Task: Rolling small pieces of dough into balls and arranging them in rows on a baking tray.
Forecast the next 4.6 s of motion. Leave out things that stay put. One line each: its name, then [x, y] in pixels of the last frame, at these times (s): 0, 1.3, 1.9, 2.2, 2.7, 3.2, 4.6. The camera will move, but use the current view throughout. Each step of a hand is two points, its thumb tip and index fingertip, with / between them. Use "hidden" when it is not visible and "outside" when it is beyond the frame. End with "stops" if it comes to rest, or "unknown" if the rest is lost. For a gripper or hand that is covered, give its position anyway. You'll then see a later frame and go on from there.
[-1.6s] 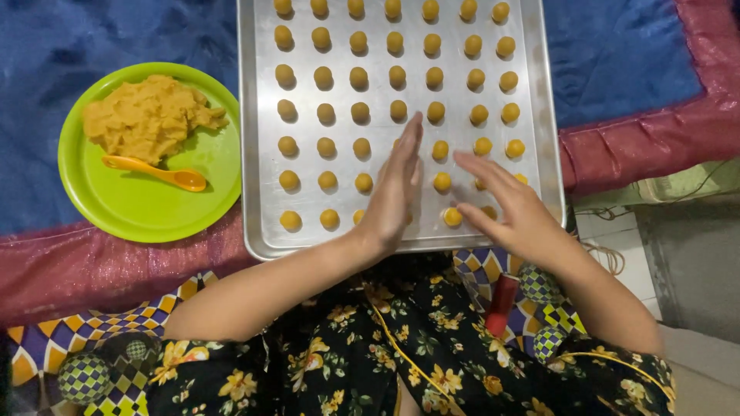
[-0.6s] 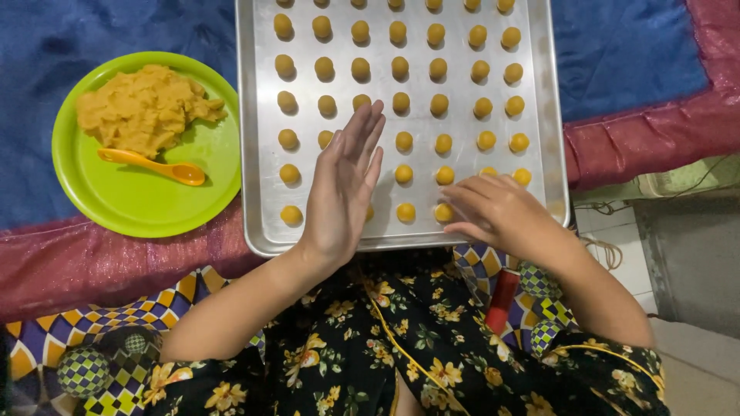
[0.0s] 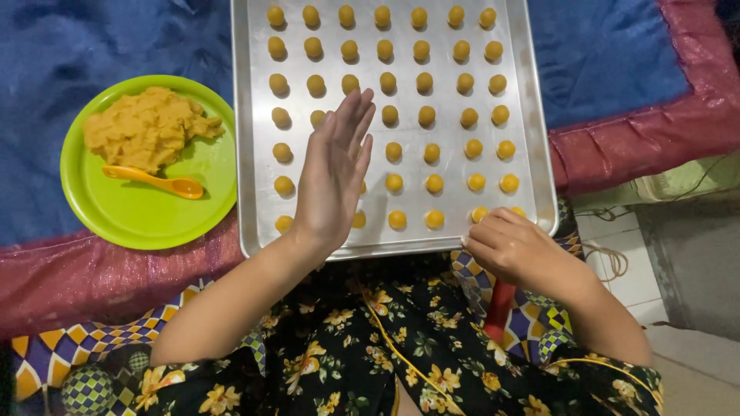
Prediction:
left hand: [331, 118]/[364, 89] [460, 1]/outside [482, 64]/[472, 69] [473, 69]/[473, 69] [465, 75]/[455, 74] [419, 104]/[413, 104] [435, 178]/[422, 165]
right hand: [479, 248]/[474, 243] [493, 3]/[474, 10] [499, 75]/[482, 74] [496, 78]/[476, 74] [522, 83]/[501, 71] [461, 124]/[447, 111] [466, 185]/[448, 157]

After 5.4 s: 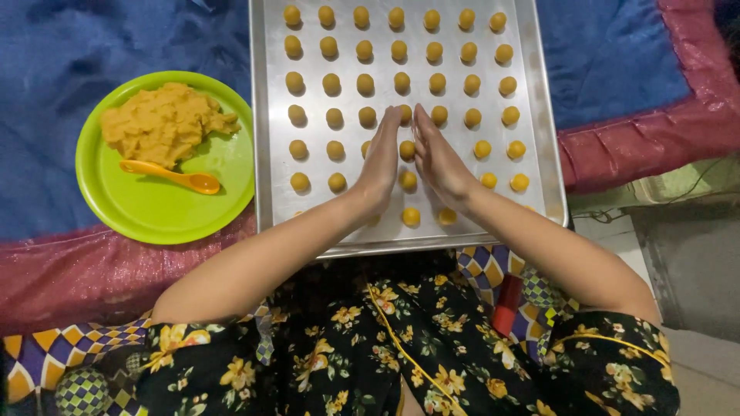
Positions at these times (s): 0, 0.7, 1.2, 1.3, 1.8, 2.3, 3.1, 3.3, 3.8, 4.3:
left hand: [392, 107]/[393, 107] [380, 149]/[378, 145] [392, 167]/[389, 160] [375, 152]/[381, 141] [459, 120]/[449, 121] [487, 130]/[470, 133] [439, 96]/[451, 88] [420, 118]/[439, 111] [411, 130]/[430, 121] [431, 126]/[447, 110]
right hand: [423, 116]/[416, 105] [446, 166]/[428, 138] [436, 180]/[422, 154] [470, 169]/[448, 137] [577, 118]/[530, 101] [530, 139]/[495, 127] [502, 223]/[495, 185] [493, 229]/[490, 206] [483, 227]/[483, 207] [580, 199]/[588, 141]

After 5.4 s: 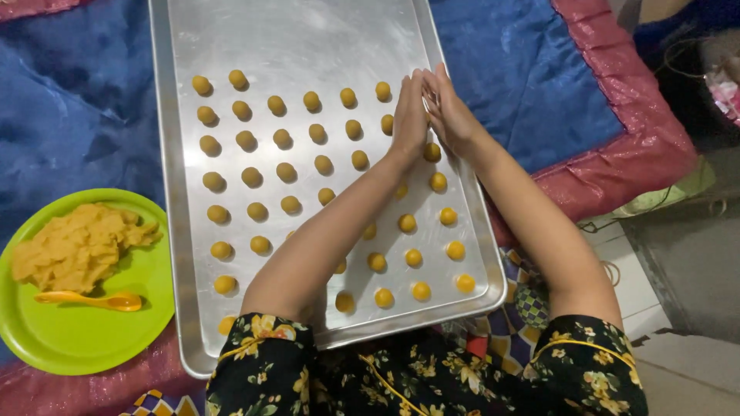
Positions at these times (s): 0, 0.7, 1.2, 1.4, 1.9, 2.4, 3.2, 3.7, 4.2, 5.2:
metal baking tray: [318, 127] [318, 127] [318, 127] [318, 127] [318, 127] [318, 127] [318, 127] [318, 127] [318, 127] [330, 139]
left hand: [416, 76]/[435, 90] [429, 151]/[419, 143] [422, 147]/[425, 138] [422, 146]/[425, 136] [422, 184]/[419, 174] [439, 210]/[434, 200] [398, 209]/[415, 185] [259, 263]/[305, 222] [254, 285]/[302, 240] [213, 320]/[202, 307]
right hand: [439, 68]/[419, 72] [463, 136]/[444, 128] [460, 139]/[439, 129] [459, 137]/[437, 129] [500, 165]/[462, 143] [481, 215]/[454, 196] [478, 260]/[468, 231] [465, 283]/[461, 264] [485, 281]/[475, 254] [473, 314]/[474, 266]

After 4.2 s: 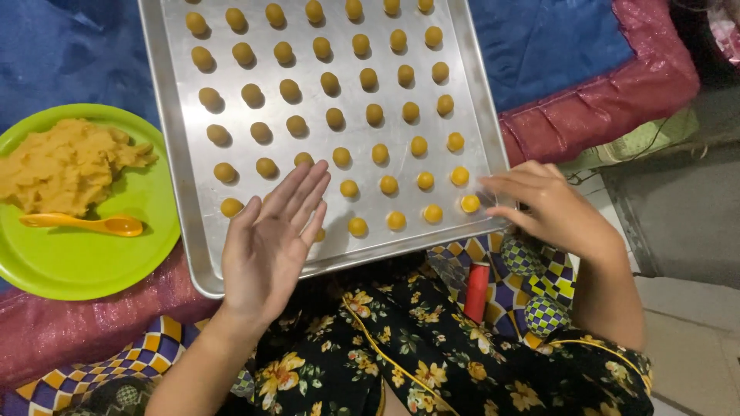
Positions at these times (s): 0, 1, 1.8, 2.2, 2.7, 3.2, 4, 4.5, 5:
metal baking tray: [326, 72] [316, 70] [350, 29] [405, 22] [430, 20] [418, 18] [474, 85] [497, 83] [501, 67]
left hand: [255, 202]/[304, 163] [210, 248]/[198, 235] [354, 269]/[369, 237] [432, 249]/[463, 206] [276, 85]/[271, 49] [290, 107]/[281, 105] [509, 285]/[487, 252] [347, 95]/[324, 67] [368, 105]/[350, 120]
right hand: [491, 216]/[483, 188] [476, 250]/[480, 202] [555, 178]/[567, 144] [504, 238]/[510, 213] [552, 197]/[583, 187] [490, 209]/[489, 180] [500, 227]/[518, 198] [607, 191]/[604, 157] [609, 150]/[632, 158]

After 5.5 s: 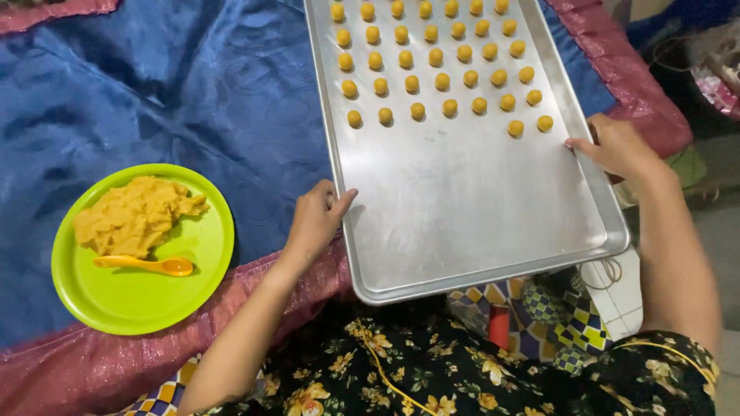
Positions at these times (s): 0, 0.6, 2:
metal baking tray: [449, 106] [433, 91] [406, 87]
left hand: [353, 194]/[341, 203] [364, 207]/[353, 206] [341, 216]/[321, 210]
right hand: [574, 145]/[592, 134] [558, 98]/[575, 87] [521, 93]/[546, 81]

